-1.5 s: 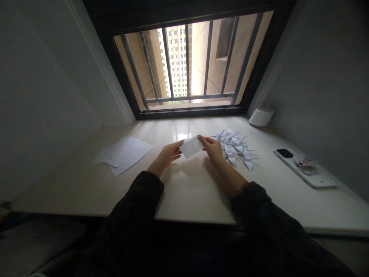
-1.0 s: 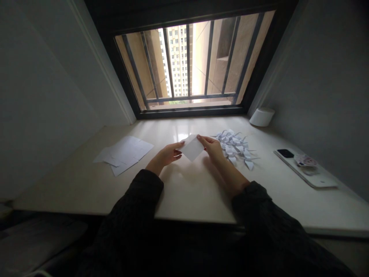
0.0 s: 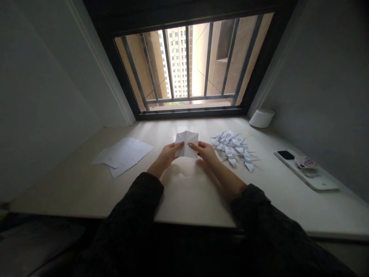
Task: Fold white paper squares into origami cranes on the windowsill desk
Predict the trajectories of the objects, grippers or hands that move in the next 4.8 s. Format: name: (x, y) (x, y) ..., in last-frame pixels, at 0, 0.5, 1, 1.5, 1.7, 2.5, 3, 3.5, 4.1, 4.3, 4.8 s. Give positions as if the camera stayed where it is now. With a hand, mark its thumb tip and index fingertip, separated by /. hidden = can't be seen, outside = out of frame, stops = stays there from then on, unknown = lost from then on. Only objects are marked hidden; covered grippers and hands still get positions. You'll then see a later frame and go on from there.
left hand: (184, 143)/(186, 144) (181, 145)/(182, 144) (181, 142)/(179, 142) (184, 146)/(183, 145) (186, 147)/(185, 146) (187, 146)/(189, 149) (185, 143)/(184, 137) stops
right hand: (190, 144)/(190, 145) (192, 142)/(191, 144) (187, 145)/(186, 147) (188, 144)/(188, 146) (189, 143)/(190, 145) (193, 141)/(193, 140) (188, 144)/(189, 142) (187, 146)/(191, 144) (185, 149)/(187, 139) (185, 148)/(186, 139) (183, 150)/(183, 139)

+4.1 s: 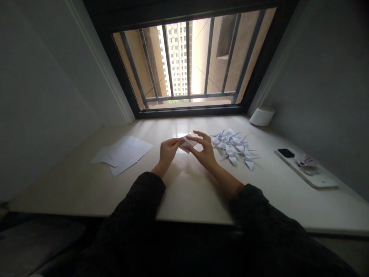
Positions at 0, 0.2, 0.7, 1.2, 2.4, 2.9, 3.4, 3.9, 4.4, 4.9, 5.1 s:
right hand: (185, 147)/(187, 137) (186, 147)/(187, 137) (184, 148)/(184, 138) (185, 147)/(184, 142) (194, 139)/(193, 135) (194, 139)/(193, 136) (193, 139)/(193, 135) (187, 144)/(188, 146) (189, 145)/(189, 145) (193, 141)/(191, 146) (193, 141)/(190, 145)

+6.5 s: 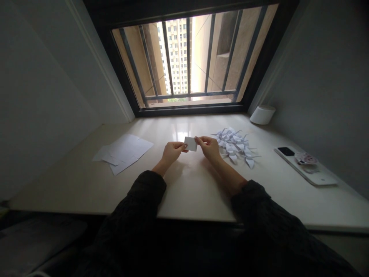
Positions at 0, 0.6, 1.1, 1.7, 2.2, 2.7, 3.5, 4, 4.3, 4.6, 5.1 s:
white origami paper square: (190, 144) (186, 135) (188, 135) (185, 136) (188, 134) (188, 136) (189, 136) (187, 137) (186, 137) (184, 137) (186, 142)
left hand: (189, 144)/(189, 146) (186, 139)/(186, 143) (186, 139)/(186, 141) (177, 133)/(178, 135) (180, 134)/(181, 136) (187, 138)/(187, 141) (188, 140)/(188, 145) (186, 141)/(185, 146) (184, 139)/(184, 145) (181, 137)/(181, 144) (183, 140)/(183, 143)
right hand: (196, 137)/(194, 141) (190, 141)/(191, 139) (186, 145)/(187, 147) (184, 146)/(185, 148) (186, 143)/(187, 146) (186, 144)/(188, 145) (190, 143)/(192, 145) (194, 140)/(195, 142) (192, 141)/(193, 144) (193, 141)/(190, 143) (189, 146)/(189, 142)

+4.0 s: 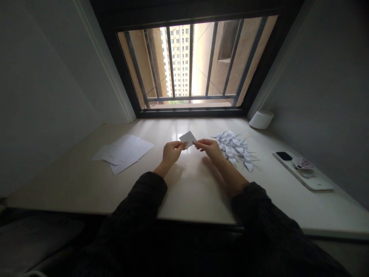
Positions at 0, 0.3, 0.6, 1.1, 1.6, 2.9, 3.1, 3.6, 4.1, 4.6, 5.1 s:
left hand: (186, 143)/(186, 148) (185, 141)/(184, 147) (181, 139)/(181, 146) (184, 142)/(183, 145) (185, 140)/(186, 134) (187, 142)/(187, 138) (186, 142)/(186, 139) (184, 139)/(183, 137) stops
right hand: (194, 143)/(195, 144) (193, 143)/(194, 146) (193, 143)/(191, 145) (190, 148)/(190, 144) (192, 146)/(192, 136) stops

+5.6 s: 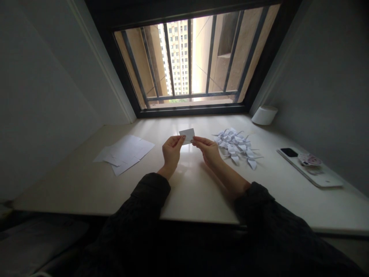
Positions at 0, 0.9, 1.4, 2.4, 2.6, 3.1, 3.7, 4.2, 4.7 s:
white origami paper square: (187, 136) (187, 137) (190, 138) (189, 138) (188, 138) (186, 139) (188, 145) (187, 135) (190, 136)
left hand: (185, 138)/(183, 138) (187, 139)/(184, 137) (190, 141)/(190, 142) (189, 140)/(189, 144) (188, 139)/(187, 143) (183, 136)/(184, 138) (188, 141)/(188, 145) (185, 137)/(182, 130) (187, 141)/(188, 134)
right hand: (193, 142)/(194, 138) (194, 142)/(194, 138) (196, 140)/(197, 135) (193, 142)/(192, 145) (194, 142)/(192, 143) (191, 146)/(187, 147) (191, 145)/(191, 142) (191, 145)/(190, 136) (191, 145)/(191, 137)

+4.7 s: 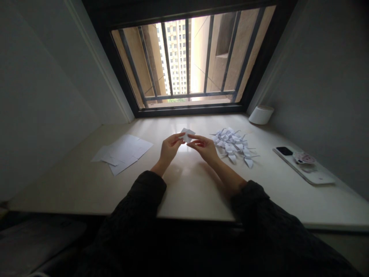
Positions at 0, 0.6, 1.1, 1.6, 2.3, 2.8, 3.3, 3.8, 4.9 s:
right hand: (188, 144)/(188, 136) (191, 140)/(190, 137) (194, 137)/(192, 139) (192, 141)/(191, 138) stops

